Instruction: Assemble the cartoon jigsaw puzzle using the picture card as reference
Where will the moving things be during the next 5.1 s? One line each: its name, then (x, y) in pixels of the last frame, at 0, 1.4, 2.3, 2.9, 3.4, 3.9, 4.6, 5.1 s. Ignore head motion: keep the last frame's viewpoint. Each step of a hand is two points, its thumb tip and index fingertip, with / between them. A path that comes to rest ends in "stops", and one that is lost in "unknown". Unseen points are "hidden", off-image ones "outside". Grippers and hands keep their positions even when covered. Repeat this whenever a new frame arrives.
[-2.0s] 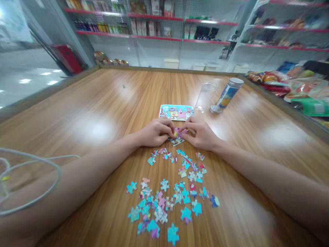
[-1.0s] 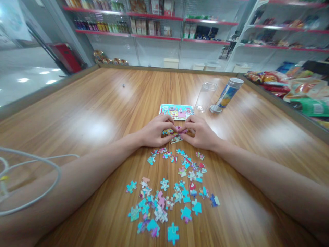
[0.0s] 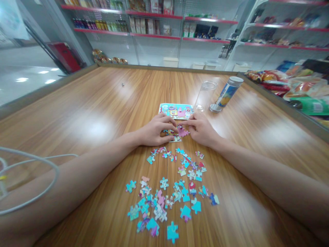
right hand: (190, 126)/(178, 124) (193, 126)/(183, 121) (192, 128)/(183, 122) (193, 128)/(182, 120) (194, 128)/(182, 116) (188, 131)/(179, 117) (186, 127)/(181, 128) (187, 127)/(182, 122)

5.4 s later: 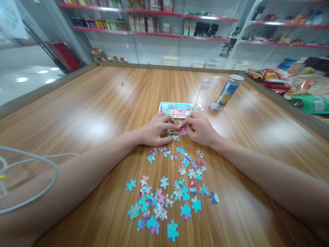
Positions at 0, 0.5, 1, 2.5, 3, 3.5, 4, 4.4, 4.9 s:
small multicolored edge piece: (199, 154) (199, 154) (199, 154) (199, 154) (199, 154) (199, 154) (199, 145) (199, 138) (186, 149)
right hand: (187, 127)/(182, 127) (185, 130)/(181, 124) (183, 131)/(181, 127) (184, 130)/(179, 127) (186, 129)/(180, 125) (193, 145)/(204, 142) (196, 160)/(200, 150) (192, 152)/(188, 143) (191, 153)/(188, 148)

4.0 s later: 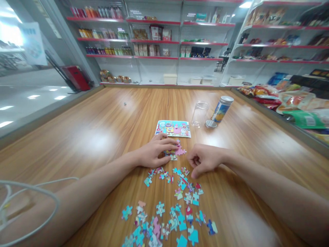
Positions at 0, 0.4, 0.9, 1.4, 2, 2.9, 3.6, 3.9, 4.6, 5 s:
small multicolored edge piece: (196, 165) (196, 157) (183, 169) (182, 165) (179, 156) stops
left hand: (171, 159)/(181, 151) (170, 159)/(180, 150) (169, 157)/(178, 150) (169, 155)/(178, 150) (169, 156)/(179, 151) (168, 156)/(177, 151) (167, 155)/(177, 152) (167, 156)/(178, 152) (168, 155)/(177, 152) (165, 148)/(175, 147)
right hand: (193, 182)/(197, 170) (189, 173)/(184, 163) (188, 174)/(185, 168) (185, 168)/(185, 164) (182, 158)/(180, 153) (184, 158)/(184, 155) (184, 157)/(184, 154) (183, 157)/(186, 158) (185, 155)/(180, 155) (186, 155)/(181, 155)

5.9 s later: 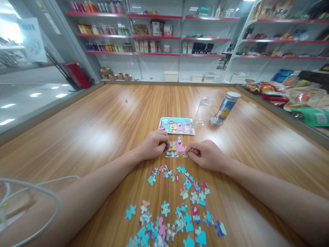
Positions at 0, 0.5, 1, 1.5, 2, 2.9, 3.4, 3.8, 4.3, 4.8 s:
pale yellow and pink puzzle piece: (184, 193) (184, 193) (184, 193) (184, 194) (184, 197) (184, 205) (183, 199) (179, 197) stops
right hand: (191, 153)/(188, 154) (191, 160)/(186, 161) (189, 191)/(183, 182) (188, 199)/(183, 190) (189, 203)/(183, 197) (189, 219)/(185, 203) (187, 208)/(184, 200) (182, 207)/(184, 194) (181, 206)/(177, 194) (182, 204)/(179, 192)

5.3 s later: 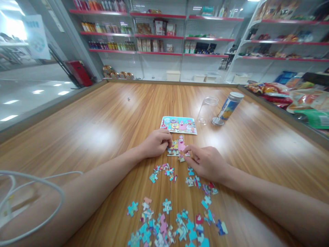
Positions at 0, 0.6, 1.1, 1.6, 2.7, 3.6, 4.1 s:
turquoise puzzle piece: hidden (180, 165) (181, 178) stops
left hand: (164, 142)/(170, 148) (165, 142)/(170, 149) (165, 141)/(170, 148) (180, 158)/(185, 154) (177, 154)/(180, 155) stops
right hand: (187, 157)/(185, 153) (186, 165)/(185, 165) (184, 162)/(180, 155) (183, 161)/(182, 156) (184, 163)/(182, 156) (186, 153)/(185, 153) (186, 156)/(183, 153)

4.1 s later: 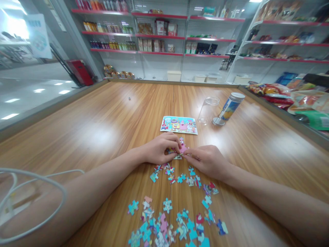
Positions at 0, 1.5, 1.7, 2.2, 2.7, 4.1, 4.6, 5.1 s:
right hand: (187, 156)/(184, 153) (188, 157)/(192, 161) (188, 157)/(194, 162) (189, 157)/(195, 162) (188, 157)/(193, 162) (196, 156)/(196, 162) (199, 153)/(197, 161) (198, 154)/(193, 158)

